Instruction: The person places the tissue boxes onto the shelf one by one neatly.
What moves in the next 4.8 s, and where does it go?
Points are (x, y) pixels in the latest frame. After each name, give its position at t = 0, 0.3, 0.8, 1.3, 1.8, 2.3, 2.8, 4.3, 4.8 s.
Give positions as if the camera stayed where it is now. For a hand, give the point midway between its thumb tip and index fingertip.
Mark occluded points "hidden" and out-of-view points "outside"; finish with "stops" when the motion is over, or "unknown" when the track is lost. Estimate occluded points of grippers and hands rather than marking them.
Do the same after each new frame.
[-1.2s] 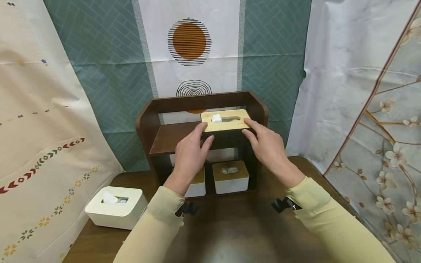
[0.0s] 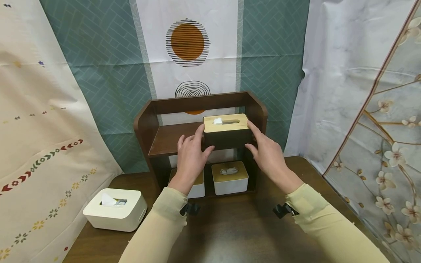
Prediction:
left hand: (208, 136) (208, 136) (209, 136) (209, 136) (209, 136) (204, 142) (192, 161) (123, 192) (103, 196)
right hand: (245, 134) (246, 133) (247, 133) (247, 133) (247, 133) (250, 142) (228, 165) (161, 207) (148, 212)

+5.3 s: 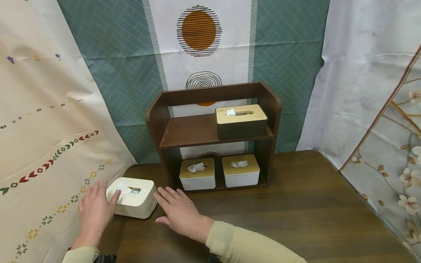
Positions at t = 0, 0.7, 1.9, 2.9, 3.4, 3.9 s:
cream white rounded tissue box: (132, 197) (132, 197) (133, 199) (145, 206) (153, 208) (163, 209)
left hand: (109, 187) (108, 189) (110, 192) (123, 199) (133, 202) (143, 204)

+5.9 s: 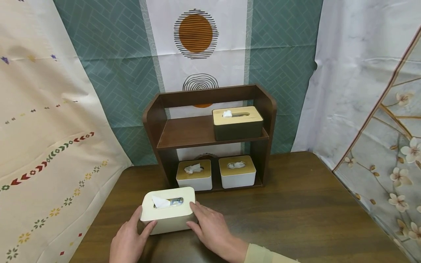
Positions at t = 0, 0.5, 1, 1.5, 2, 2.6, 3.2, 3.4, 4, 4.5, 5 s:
cream white rounded tissue box: (168, 210) (171, 207) (177, 198) (183, 183) (183, 164) (180, 143) (183, 134) (183, 134) (183, 131) (184, 128) (183, 126)
left hand: (147, 215) (148, 211) (152, 203) (155, 190) (154, 171) (151, 146) (156, 133) (157, 133) (156, 138) (153, 139) (153, 136)
right hand: (187, 213) (191, 209) (200, 199) (208, 185) (209, 165) (204, 140) (204, 130) (204, 129) (207, 129) (207, 127) (206, 124)

